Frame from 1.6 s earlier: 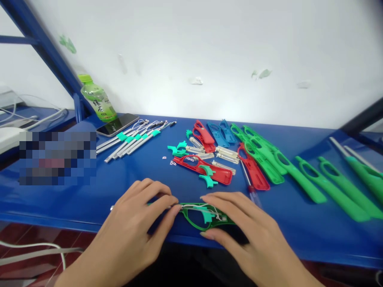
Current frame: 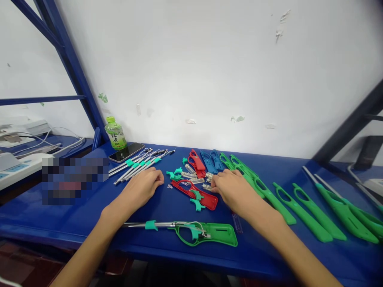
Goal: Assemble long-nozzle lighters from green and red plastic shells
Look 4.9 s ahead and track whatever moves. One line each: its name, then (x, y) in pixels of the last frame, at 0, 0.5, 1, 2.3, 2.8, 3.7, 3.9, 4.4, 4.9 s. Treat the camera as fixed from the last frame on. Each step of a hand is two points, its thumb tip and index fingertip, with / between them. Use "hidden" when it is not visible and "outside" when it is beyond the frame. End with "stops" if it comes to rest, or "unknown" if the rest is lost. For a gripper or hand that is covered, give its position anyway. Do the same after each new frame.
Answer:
clear plastic fuel tank: (209, 187) (217, 191) (214, 194) (195, 200) (195, 198) (191, 205) (209, 191) (222, 207) (212, 221)
left hand: (165, 185)/(164, 177) (164, 185)/(161, 186) (163, 183)/(165, 187) (193, 180)/(189, 189) (185, 180)/(185, 190) (176, 184)/(180, 195) (188, 186)/(190, 192) (190, 215)/(198, 224) (184, 222)/(193, 238)
right hand: (209, 189)/(211, 185) (224, 192)/(215, 185) (217, 197)/(211, 198) (196, 209)/(190, 207) (196, 205)/(190, 205) (188, 211)/(181, 215) (209, 197)/(204, 197) (212, 220)/(220, 220) (206, 222)/(218, 237)

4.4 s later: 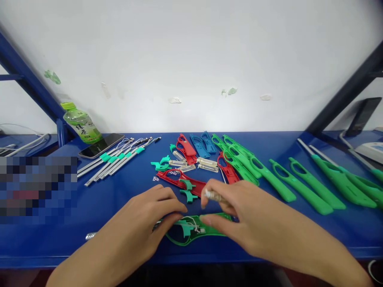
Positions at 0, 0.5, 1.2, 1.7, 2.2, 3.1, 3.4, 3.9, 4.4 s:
clear plastic fuel tank: (215, 196) (205, 214) (203, 208) (202, 211) (209, 231) (209, 229) (211, 228) (211, 213) (210, 219)
left hand: (178, 212)/(189, 220) (172, 220)/(184, 236) (171, 217)/(192, 226) (184, 223)/(192, 230) (168, 219)/(193, 221) (171, 220)/(194, 225) (187, 216)/(196, 226) (186, 216)/(195, 224) (186, 216)/(193, 224)
right hand: (204, 214)/(214, 213) (198, 215)/(213, 232) (198, 212)/(211, 224) (198, 213)/(209, 222) (207, 224)/(212, 241) (206, 226)/(208, 242) (206, 223)/(200, 234) (215, 215)/(202, 212) (215, 221)/(200, 217)

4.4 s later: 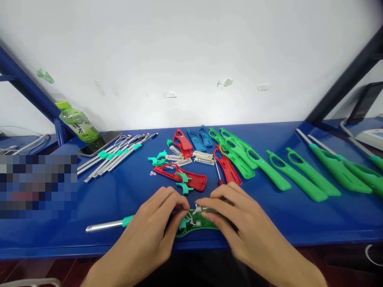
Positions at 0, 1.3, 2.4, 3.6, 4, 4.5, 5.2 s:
left hand: (181, 207)/(188, 214) (185, 208)/(190, 216) (187, 211)/(195, 208) (166, 216)/(182, 213) (165, 214)/(181, 214) (163, 212)/(179, 210) (155, 220)/(161, 205)
right hand: (208, 211)/(194, 207) (206, 213)/(192, 206) (208, 211)/(198, 209) (211, 216)/(200, 212) (209, 214)/(201, 211) stops

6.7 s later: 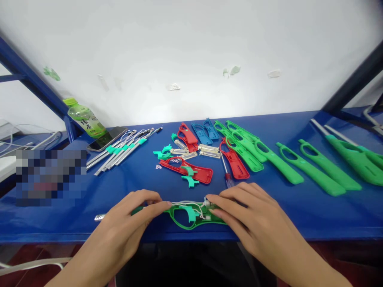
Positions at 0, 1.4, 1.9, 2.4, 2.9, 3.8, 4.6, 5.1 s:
clear plastic fuel tank: (211, 204) (211, 205) (211, 205) (212, 206) (211, 209) (213, 210) (214, 208) (223, 203)
left hand: (151, 212)/(171, 205) (146, 208)/(175, 210) (166, 212)/(173, 213) (170, 204)/(184, 206) (171, 206)/(186, 208) (181, 218)/(196, 203) (176, 214)/(202, 210) (176, 213)/(202, 208)
right hand: (217, 206)/(207, 200) (217, 206)/(206, 201) (217, 206)/(206, 201) (220, 207)/(207, 202) (226, 205)/(205, 203) (246, 212)/(210, 210) (233, 208)/(216, 217) (268, 179)/(257, 176)

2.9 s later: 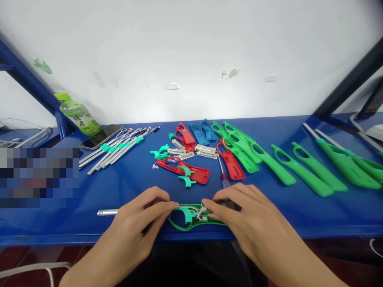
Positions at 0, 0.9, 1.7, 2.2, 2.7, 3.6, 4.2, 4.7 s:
open green lighter body with metal nozzle: (191, 215) (193, 216) (195, 214) (195, 212) (197, 206) stops
clear plastic fuel tank: (208, 210) (209, 210) (209, 209) (217, 203) stops
green plastic shell half: (274, 165) (274, 165) (274, 165) (274, 165) (274, 165) (283, 167) (267, 153) (229, 182)
left hand: (167, 206)/(182, 209) (177, 219)/(192, 203) (172, 215)/(199, 211) (172, 213)/(198, 208) (185, 211)/(202, 203) (174, 184)/(175, 179) (172, 181)/(177, 173) (171, 184)/(186, 177)
right hand: (222, 205)/(202, 203) (241, 212)/(206, 211) (229, 208)/(213, 217) (263, 180)/(252, 177) (252, 172)/(249, 164) (262, 170)/(264, 160) (275, 154)/(265, 157) (266, 166)/(252, 181)

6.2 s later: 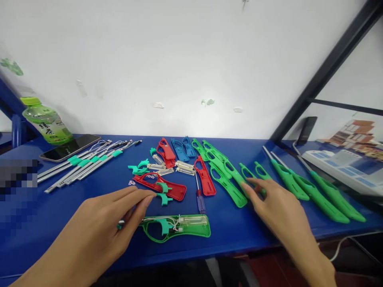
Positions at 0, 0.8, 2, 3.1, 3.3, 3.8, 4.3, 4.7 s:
green plastic shell half with teal switch: (238, 177) (190, 212) (192, 204) (151, 276) (153, 286) (198, 253) (210, 205) (185, 219)
left hand: (154, 202)/(157, 201) (132, 198)/(147, 176) (151, 217)/(163, 225) (151, 218)/(155, 230) (147, 220)/(152, 232) (142, 218)/(151, 229) (151, 210)/(155, 222) (150, 220)/(167, 201)
right hand: (243, 183)/(246, 182) (217, 232)/(205, 211) (197, 221)/(182, 218) (182, 249)/(164, 242) (183, 251)/(166, 250) (209, 222)/(208, 232) (207, 207)/(214, 207) (184, 224)/(198, 217)

